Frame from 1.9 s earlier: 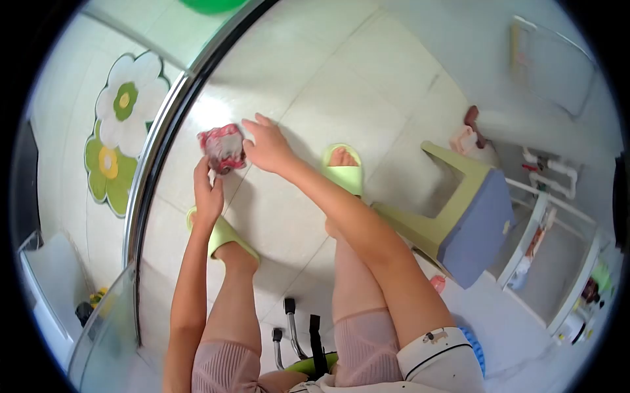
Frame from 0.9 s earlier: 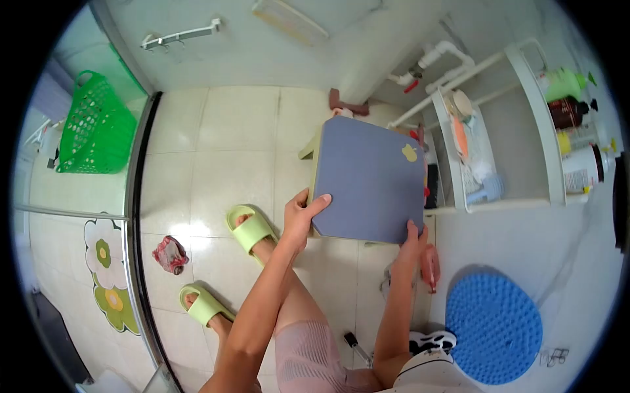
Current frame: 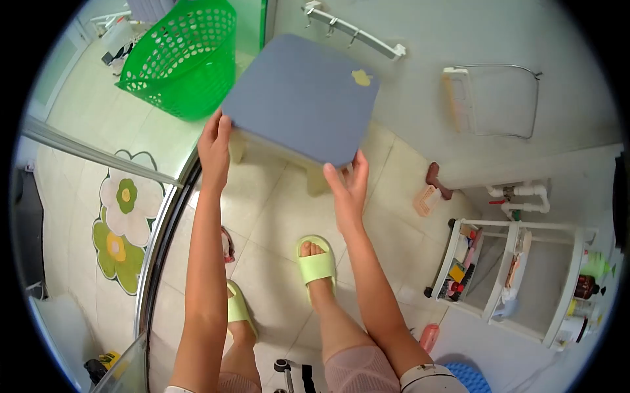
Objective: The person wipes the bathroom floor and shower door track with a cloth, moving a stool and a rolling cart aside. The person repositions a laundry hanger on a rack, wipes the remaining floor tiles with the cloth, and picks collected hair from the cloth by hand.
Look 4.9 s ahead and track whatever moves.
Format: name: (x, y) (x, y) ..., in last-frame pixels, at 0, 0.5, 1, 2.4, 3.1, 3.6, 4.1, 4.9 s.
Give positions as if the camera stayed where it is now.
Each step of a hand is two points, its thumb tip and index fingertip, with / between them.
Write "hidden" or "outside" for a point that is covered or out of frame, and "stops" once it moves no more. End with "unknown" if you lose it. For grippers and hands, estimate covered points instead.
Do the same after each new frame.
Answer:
pink and gray cleaning cloth: (227, 245) (212, 240) (255, 252) (293, 276) (348, 229) (385, 224) (392, 210) (427, 158)
blue and olive plastic stool: (298, 106) (282, 79) stops
left hand: (226, 116)/(223, 109) (237, 264)/(219, 240) (262, 267)/(261, 254) (289, 289)/(300, 276) (336, 236)/(353, 231) (372, 233)/(390, 226) (389, 214)/(391, 210) (422, 164)/(430, 160)
right hand: (330, 166)/(356, 145) (364, 259)/(393, 250) (356, 274)/(389, 256) (367, 270)/(390, 254) (380, 275)/(394, 263) (405, 263)/(418, 264) stops

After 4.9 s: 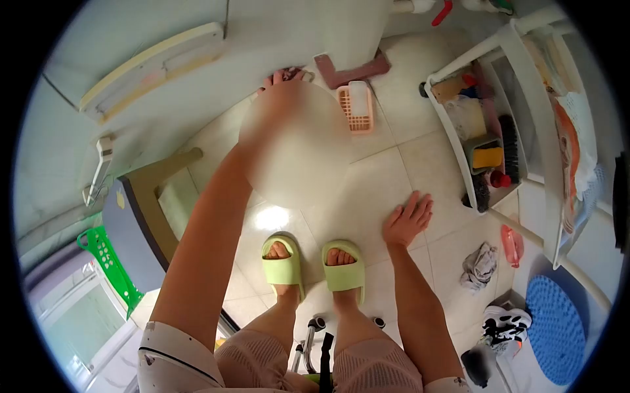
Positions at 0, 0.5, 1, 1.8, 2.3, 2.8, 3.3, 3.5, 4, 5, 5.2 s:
pink and gray cleaning cloth: (291, 76) (342, 181) (392, 103) (379, 157) (390, 96) (414, 129) (444, 231) (415, 191) (356, 202) (399, 250) (396, 244)
small peach plastic basket: (356, 108) (356, 108) (344, 100) (257, 113) stops
left hand: (296, 90)/(300, 71) (337, 193)/(358, 179) (387, 119)/(389, 103) (375, 177)/(384, 152) (397, 117)/(399, 100) (416, 143)/(424, 132) (435, 238)/(449, 234) (404, 204)/(420, 201) (349, 217)/(367, 201) (398, 254)/(410, 230) (368, 225)/(387, 202)
right hand: (401, 206)/(419, 192) (401, 206)/(418, 192) (402, 207)/(418, 193) (403, 207)/(418, 194) (399, 246)/(435, 246) (399, 247)/(439, 243) (400, 247)/(441, 238) (399, 248)/(441, 243) (401, 247)/(443, 243) (412, 248)/(441, 241) (405, 255)/(427, 241)

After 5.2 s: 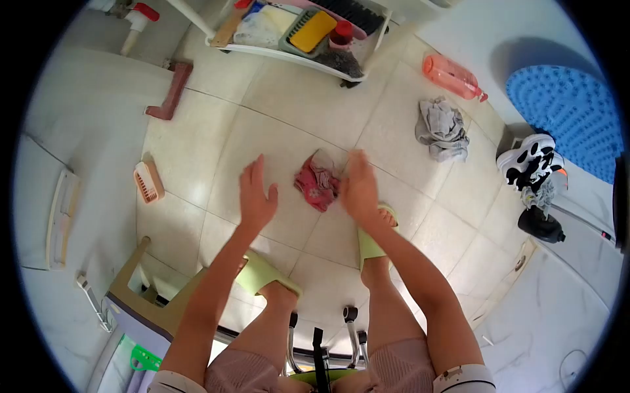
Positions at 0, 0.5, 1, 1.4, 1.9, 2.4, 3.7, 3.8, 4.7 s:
pink and gray cleaning cloth: (318, 180) (401, 94) (392, 97) (392, 97) (392, 97) (392, 97) (372, 93) (359, 122) (350, 140)
white tiered rolling cart: (300, 31) (300, 31) (300, 31) (300, 31) (300, 31) (300, 31) (300, 31) (300, 31) outside
pink pump bottle: (453, 78) (453, 78) (453, 78) (445, 82) (510, 151) (504, 149) stops
left hand: (274, 186)/(262, 155) (308, 173)/(298, 121) (305, 175)/(295, 120) stops
right hand: (339, 181)/(346, 152) (397, 116)/(393, 95) (442, 79)/(453, 82) (465, 78)/(458, 89) (507, 139)/(523, 161) (432, 141)/(447, 123) (377, 117)/(370, 93) (369, 148)/(357, 129) (355, 63)/(378, 46)

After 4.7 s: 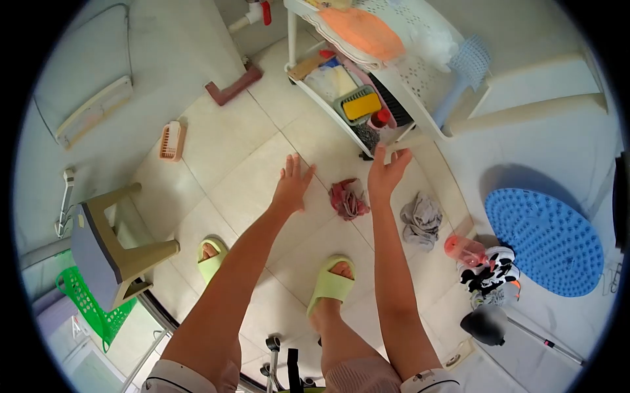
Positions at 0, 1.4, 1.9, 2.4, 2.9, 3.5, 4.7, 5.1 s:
pink and gray cleaning cloth: (348, 198) (348, 198) (346, 196) (338, 202) (424, 158) (379, 137) (283, 103) (352, 52)
white tiered rolling cart: (408, 69) (203, 123) (179, 150) (152, 189) stops
left hand: (300, 208)/(313, 164) (224, 225)/(201, 206) (180, 231)/(182, 227) (227, 252)/(211, 249) (282, 237)/(282, 224) (293, 198)/(289, 171) (316, 150)/(299, 129) (317, 148)/(297, 126)
right hand: (380, 145)/(402, 140) (247, 244)/(238, 215) (341, 225)/(341, 202) (330, 228)/(322, 217) (408, 162)/(413, 146) (381, 155)/(379, 139) (290, 116)/(280, 107) (351, 58)/(353, 49)

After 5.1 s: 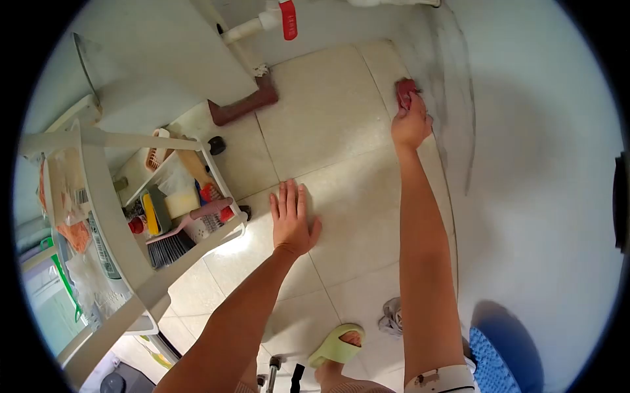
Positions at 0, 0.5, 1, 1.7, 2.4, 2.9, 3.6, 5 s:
pink and gray cleaning cloth: (406, 94) (368, 61) (442, 232) (427, 215) (303, 263) (340, 202) (367, 284) (304, 327)
left hand: (317, 219)/(300, 186) (315, 221)/(300, 186) (316, 218)/(302, 186) (316, 218)/(302, 188) (262, 275)/(260, 250) (253, 280)/(234, 252) (238, 279)/(233, 256) (288, 306)/(304, 291)
right hand: (401, 106)/(409, 94) (370, 77)/(372, 58) (430, 248)/(444, 231) (424, 231)/(427, 212) (322, 266)/(305, 255) (334, 191)/(347, 171) (364, 295)/(365, 279) (298, 326)/(290, 318)

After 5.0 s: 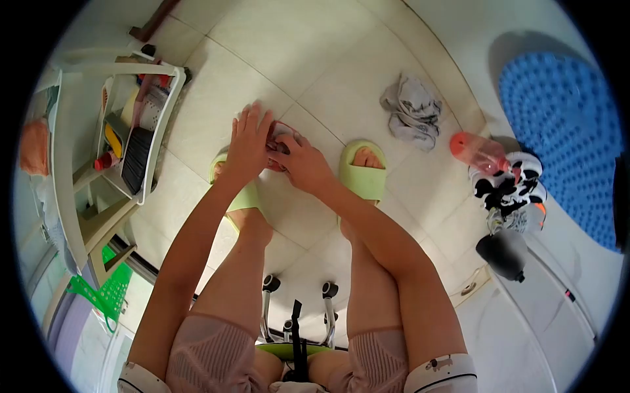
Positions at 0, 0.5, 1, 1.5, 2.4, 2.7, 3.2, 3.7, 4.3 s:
pink and gray cleaning cloth: (280, 145) (330, 121) (390, 160) (408, 177) (397, 297) (376, 375) hidden hidden hidden
white tiered rolling cart: (84, 157) (84, 157) (84, 157) (84, 157) (40, 142) (36, 151) hidden hidden hidden
left hand: (262, 143)/(268, 112) (269, 165)/(271, 115) (269, 164)/(271, 111) (271, 163)/(257, 128) unknown
right hand: (287, 167)/(269, 157) (340, 134)/(329, 116) (388, 179)/(386, 157) (393, 187)/(400, 166) unknown

